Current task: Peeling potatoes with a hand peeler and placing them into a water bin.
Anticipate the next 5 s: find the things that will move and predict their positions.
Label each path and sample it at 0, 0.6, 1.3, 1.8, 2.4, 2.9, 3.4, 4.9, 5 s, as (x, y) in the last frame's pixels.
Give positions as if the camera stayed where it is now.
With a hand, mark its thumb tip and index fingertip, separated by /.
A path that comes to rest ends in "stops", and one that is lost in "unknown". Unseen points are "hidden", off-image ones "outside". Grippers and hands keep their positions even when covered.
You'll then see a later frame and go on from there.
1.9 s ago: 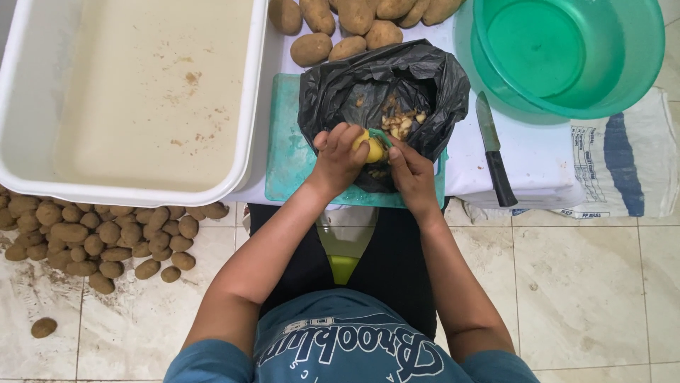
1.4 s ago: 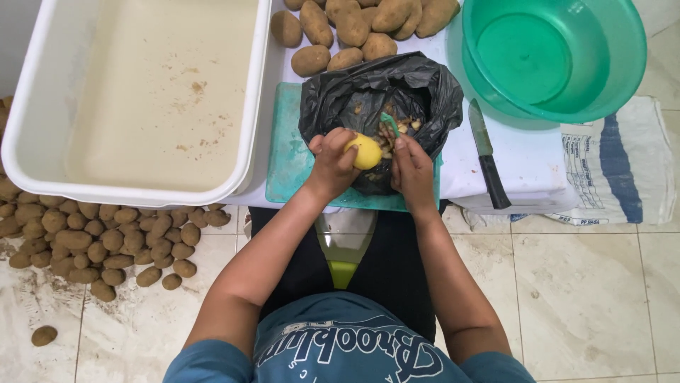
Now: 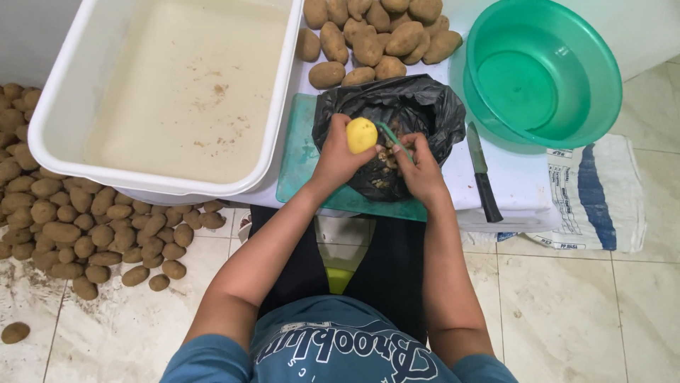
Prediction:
peeled yellow potato: (361, 135) (353, 130) (386, 168) (376, 174) (374, 168) (238, 91) (167, 124) (324, 94) (355, 108)
green hand peeler: (394, 140) (399, 141) (405, 141) (414, 138) (410, 137) (309, 71) (199, 112) (375, 79) (396, 99)
left hand: (380, 149)/(351, 123) (372, 141)/(342, 118) (380, 188)/(400, 150) (373, 198)/(390, 159) (384, 189)/(377, 160) (258, 113)/(233, 63) (180, 141)/(166, 119) (309, 72)/(338, 81) (337, 82)/(364, 87)
right hand: (397, 148)/(398, 144) (407, 156)/(406, 149) (412, 162)/(414, 151) (423, 159)/(425, 149) (419, 156)/(420, 145) (320, 93)/(319, 76) (221, 116)/(212, 98) (371, 105)/(383, 98) (391, 111)/(393, 104)

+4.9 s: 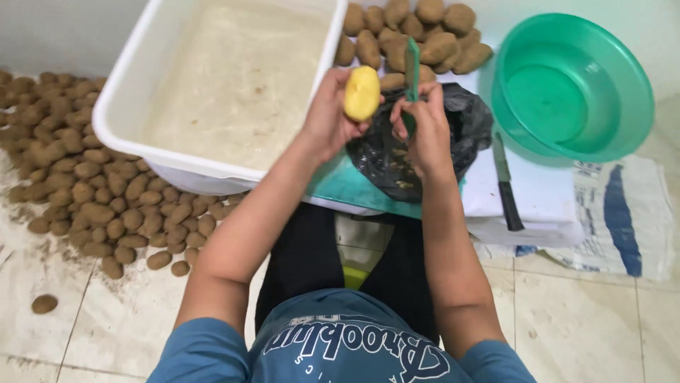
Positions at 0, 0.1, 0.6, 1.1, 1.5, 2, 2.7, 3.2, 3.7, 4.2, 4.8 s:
peeled yellow potato: (361, 94) (389, 109) (406, 135) (399, 143) (400, 141) (401, 143) (393, 141) (391, 140) (392, 141) (386, 133) (402, 138)
green hand peeler: (411, 81) (430, 101) (434, 134) (415, 138) (409, 142) (412, 143) (447, 141) (444, 148) (450, 141) (430, 151) (437, 133)
left hand: (350, 71)/(376, 82) (373, 83)/(398, 90) (401, 122)/(410, 114) (402, 127)/(406, 126) (396, 124)/(406, 125) (396, 126)/(406, 126) (395, 130)/(399, 124) (393, 132)/(397, 123) (393, 136)/(400, 123) (377, 115)/(401, 114) (396, 119)/(415, 120)
right hand: (405, 106)/(417, 100) (424, 113)/(426, 107) (440, 144)/(431, 137) (425, 150)/(413, 155) (419, 153)/(410, 154) (420, 155)/(412, 152) (454, 144)/(439, 150) (452, 146)/(427, 139) (437, 148)/(425, 148) (419, 156)/(435, 159) (442, 147)/(443, 135)

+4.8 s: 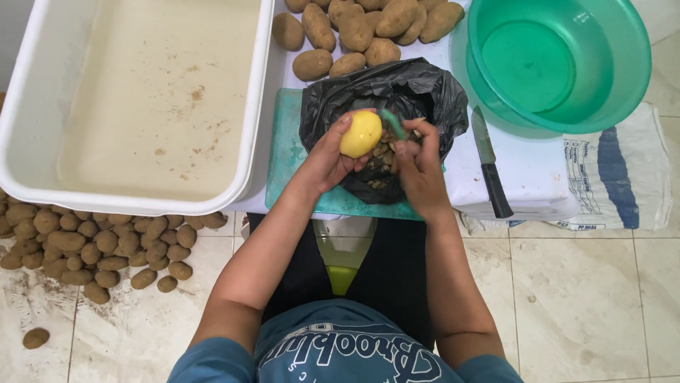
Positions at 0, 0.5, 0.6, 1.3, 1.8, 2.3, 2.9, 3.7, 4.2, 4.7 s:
peeled yellow potato: (360, 134) (367, 137) (368, 137) (378, 149) (358, 128) (368, 136) (366, 140) (323, 143) (301, 143) (304, 149)
green hand peeler: (395, 127) (382, 137) (383, 137) (398, 128) (394, 133) (378, 144) (382, 139) (393, 130) (394, 135) (399, 135)
left hand: (349, 114)/(373, 110) (360, 117)/(375, 110) (361, 118)/(374, 110) (369, 132)/(385, 123) (348, 107)/(370, 118) (359, 117)/(372, 116) (359, 124)/(367, 120) (317, 131)/(322, 120) (299, 136)/(289, 119) (304, 142)/(295, 122)
right hand: (403, 144)/(403, 128) (391, 154)/(388, 122) (393, 154)/(389, 122) (407, 143)/(393, 124) (405, 148)/(400, 133) (386, 158)/(384, 125) (389, 156)/(388, 130) (379, 139)/(389, 135) (376, 144)/(390, 149) (384, 132)/(386, 127)

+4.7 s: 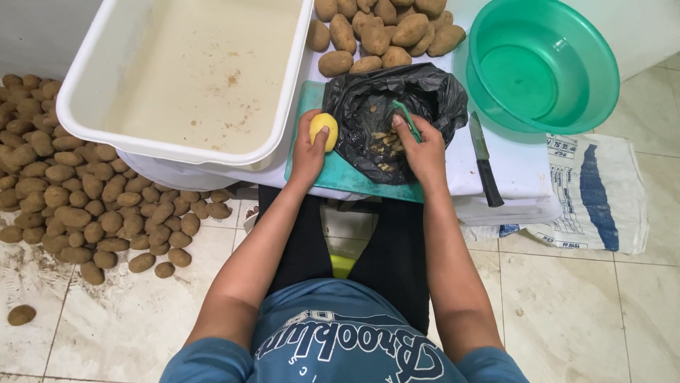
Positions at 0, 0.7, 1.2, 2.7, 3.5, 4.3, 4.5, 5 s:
peeled yellow potato: (323, 132) (328, 135) (374, 140) (347, 172) (365, 133) (310, 129) (312, 127) (298, 137)
green hand peeler: (408, 121) (396, 124) (406, 121) (388, 144) (447, 119) (449, 149) (449, 151) (450, 161)
left hand: (324, 125)/(317, 108) (341, 135)/(331, 117) (386, 157)/(393, 122) (335, 187)/(355, 167) (378, 149)/(383, 105) (320, 125)/(305, 116) (323, 125)/(310, 112) (370, 181)/(372, 173)
right hand: (396, 117)/(397, 115) (384, 135)/(387, 133) (396, 131)/(399, 123) (382, 155)/(388, 141) (428, 128)/(443, 113) (450, 159)/(459, 153) (435, 152)/(441, 148) (375, 174)/(383, 159)

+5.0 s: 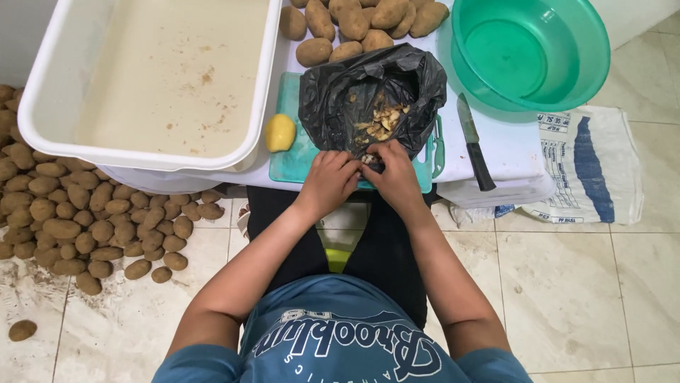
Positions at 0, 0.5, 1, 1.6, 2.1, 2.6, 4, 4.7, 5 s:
right hand: (362, 167)/(369, 150) (369, 163)/(369, 153) (406, 90)/(403, 74) (366, 165)/(364, 152) (380, 164)/(381, 159) (384, 116)/(375, 97) (376, 125)/(373, 109) (372, 161)/(377, 148) (375, 160)/(382, 151)

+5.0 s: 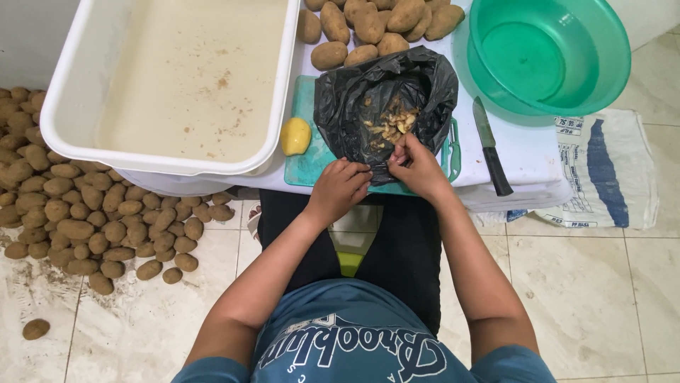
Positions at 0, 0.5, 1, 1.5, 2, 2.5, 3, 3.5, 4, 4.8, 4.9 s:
black plastic bag with peels: (386, 111) (388, 114) (388, 114) (388, 114) (388, 114) (387, 118) (389, 118) (415, 109) (411, 100) (395, 121) (395, 121)
left hand: (369, 181)/(371, 177) (371, 181)/(371, 179) (371, 183)/(370, 180) (370, 184)/(369, 181) (370, 184)/(369, 180) (369, 185)/(372, 177) (365, 161)/(366, 154) (348, 98)/(346, 78) (345, 83)/(346, 65) (313, 8)/outside (360, 5)/outside
right hand: (390, 164)/(397, 155) (412, 140)/(416, 128) (397, 135)/(390, 112) (368, 157)/(365, 146) (397, 91)/(391, 97) (410, 90)/(415, 81) (422, 111)/(451, 104) (487, 115)/(493, 105) (470, 99)/(474, 86) (339, 228)/(288, 218) (351, 219)/(285, 210)

